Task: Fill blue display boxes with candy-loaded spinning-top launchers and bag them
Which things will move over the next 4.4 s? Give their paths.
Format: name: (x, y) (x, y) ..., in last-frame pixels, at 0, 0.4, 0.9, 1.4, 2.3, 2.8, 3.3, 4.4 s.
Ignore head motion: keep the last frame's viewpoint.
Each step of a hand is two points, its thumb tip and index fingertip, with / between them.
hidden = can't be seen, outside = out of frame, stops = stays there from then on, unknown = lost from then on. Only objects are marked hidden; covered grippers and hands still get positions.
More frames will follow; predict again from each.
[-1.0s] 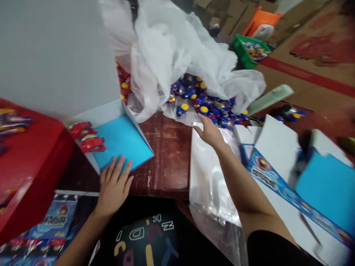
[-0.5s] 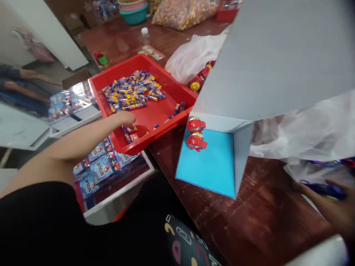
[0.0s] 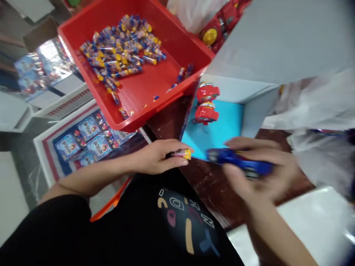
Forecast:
blue spinning-top launcher: (255, 157) (208, 161) (214, 155) (328, 113) (236, 89) (230, 101) stops
blue spinning-top launcher: hidden hidden hidden hidden hidden hidden (347, 131) (295, 158)
candy tube with yellow cap: (182, 154) (186, 157) (184, 156) (273, 109) hidden hidden hidden hidden
left hand: (185, 157)/(190, 150) (184, 160)/(193, 149) (188, 161)/(192, 155) (204, 135)/(221, 113) (215, 115)/(228, 102) (158, 74)/(154, 59) (153, 56)/(140, 62) (220, 145)/(250, 116)

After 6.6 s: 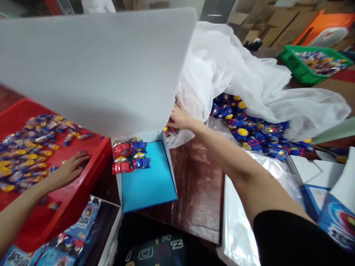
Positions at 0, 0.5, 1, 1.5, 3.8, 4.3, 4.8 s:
red spinning-top launcher: hidden (188, 188) (154, 196) (150, 189) (131, 186) stops
red spinning-top launcher: hidden (168, 134) (168, 134) (168, 134) (168, 134) (178, 125) (175, 127)
candy tube with yellow cap: hidden (69, 195) (141, 212) (129, 203) hidden hidden hidden
left hand: (84, 163)/(90, 160) (73, 195)/(72, 185) (138, 218)/(146, 208) (137, 210)/(139, 196) (139, 207)/(111, 189) (76, 179)/(82, 175) unknown

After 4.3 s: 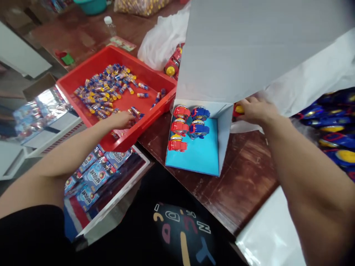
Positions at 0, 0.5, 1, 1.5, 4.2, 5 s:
red spinning-top launcher: (240, 111) (240, 111) (204, 187) (202, 181) (182, 161) (182, 161)
blue spinning-top launcher: hidden hidden hidden hidden (271, 143) (260, 232)
right hand: (236, 118)/(237, 105) (238, 118)/(244, 106) (199, 190)/(198, 177) (206, 206)/(201, 166) (264, 148)/(273, 132) (238, 235)/(233, 213)

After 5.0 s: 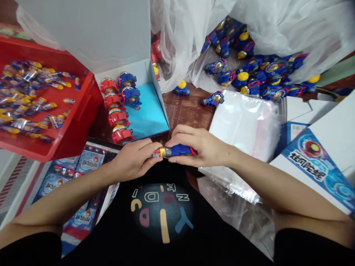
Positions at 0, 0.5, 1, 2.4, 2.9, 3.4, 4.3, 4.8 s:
blue spinning-top launcher: (181, 151) (179, 147) (150, 119) (135, 113) stops
blue spinning-top launcher: (214, 99) (214, 99) (214, 99) (214, 99) (176, 146) (171, 149) (164, 148) (171, 153)
candy tube with yellow cap: (158, 154) (155, 151) (139, 119) hidden hidden hidden hidden hidden
candy tube with yellow cap: hidden hidden hidden hidden (156, 150) (154, 154) (148, 154) (152, 157)
left hand: (160, 157)/(162, 148) (147, 153)/(154, 148) (128, 97)/(134, 88) unknown
right hand: (170, 163)/(167, 150) (162, 151)/(164, 141) (149, 121)/(143, 114) (184, 96)/(188, 73) (173, 156)/(165, 141) (170, 155)/(160, 140) (168, 149)/(167, 133) (167, 169)/(165, 137)

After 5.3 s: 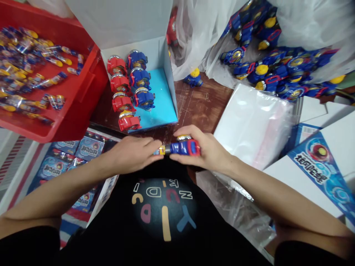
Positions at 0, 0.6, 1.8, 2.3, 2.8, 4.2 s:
blue spinning-top launcher: (185, 147) (184, 144) (145, 118) (148, 111) stops
blue spinning-top launcher: (194, 77) (194, 77) (194, 77) (186, 76) (216, 77) (187, 100)
candy tube with yellow cap: (159, 151) (150, 145) hidden hidden hidden hidden
candy tube with yellow cap: hidden hidden hidden hidden (50, 66) (150, 101)
left hand: (165, 157)/(160, 156) (156, 150)/(158, 153) (118, 87)/(129, 72) unknown
right hand: (168, 162)/(171, 141) (172, 162)/(174, 132) (147, 120)/(144, 110) (181, 83)/(193, 60) (204, 82)/(207, 65) (191, 104)/(179, 77)

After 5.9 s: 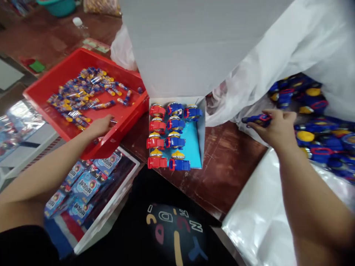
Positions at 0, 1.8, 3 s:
blue spinning-top launcher: (258, 119) (237, 186) (199, 124)
candy tube with yellow cap: (112, 122) (185, 173) hidden
left hand: (114, 124)/(113, 118) (197, 187)/(186, 181) (179, 122)/(183, 108)
right hand: (246, 121)/(263, 111) (212, 196)/(216, 166) (198, 130)/(196, 122)

